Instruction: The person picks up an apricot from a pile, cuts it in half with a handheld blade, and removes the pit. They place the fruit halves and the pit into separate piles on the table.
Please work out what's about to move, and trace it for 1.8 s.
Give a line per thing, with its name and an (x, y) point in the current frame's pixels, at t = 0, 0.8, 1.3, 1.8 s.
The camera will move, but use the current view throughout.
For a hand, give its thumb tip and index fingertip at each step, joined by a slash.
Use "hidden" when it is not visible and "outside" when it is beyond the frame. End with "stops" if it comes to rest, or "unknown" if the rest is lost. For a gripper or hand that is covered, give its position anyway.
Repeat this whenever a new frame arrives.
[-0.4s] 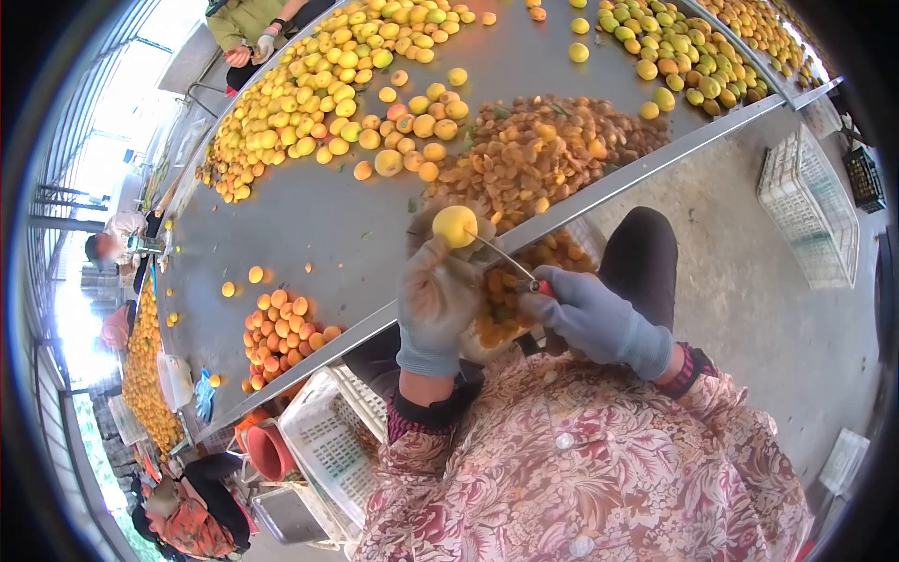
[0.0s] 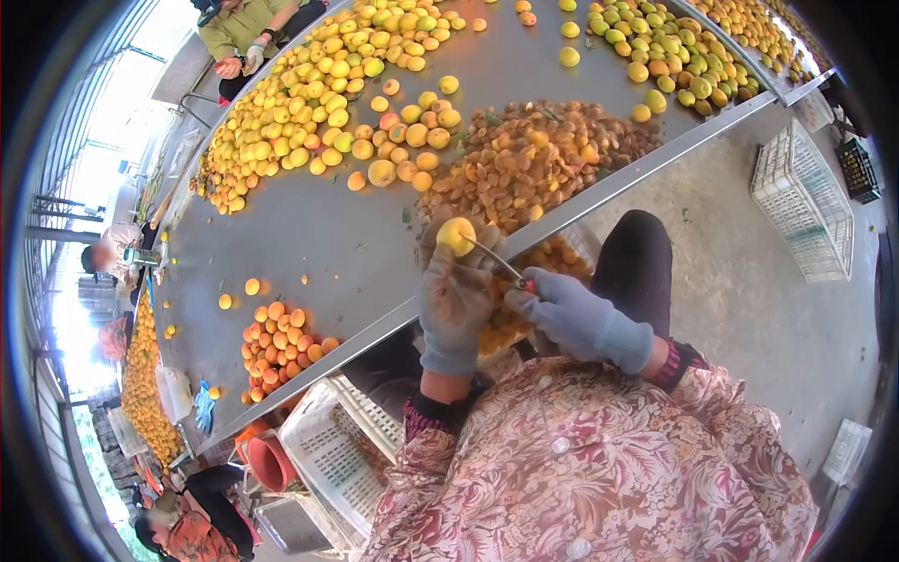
yellow apricot: (457, 236) (473, 235) (476, 238) (479, 239)
left hand: (441, 248)/(445, 214) (447, 243)/(483, 217) (455, 235)/(489, 227) (452, 226)/(507, 233)
right hand: (508, 302)/(525, 308) (503, 288)/(522, 290) stops

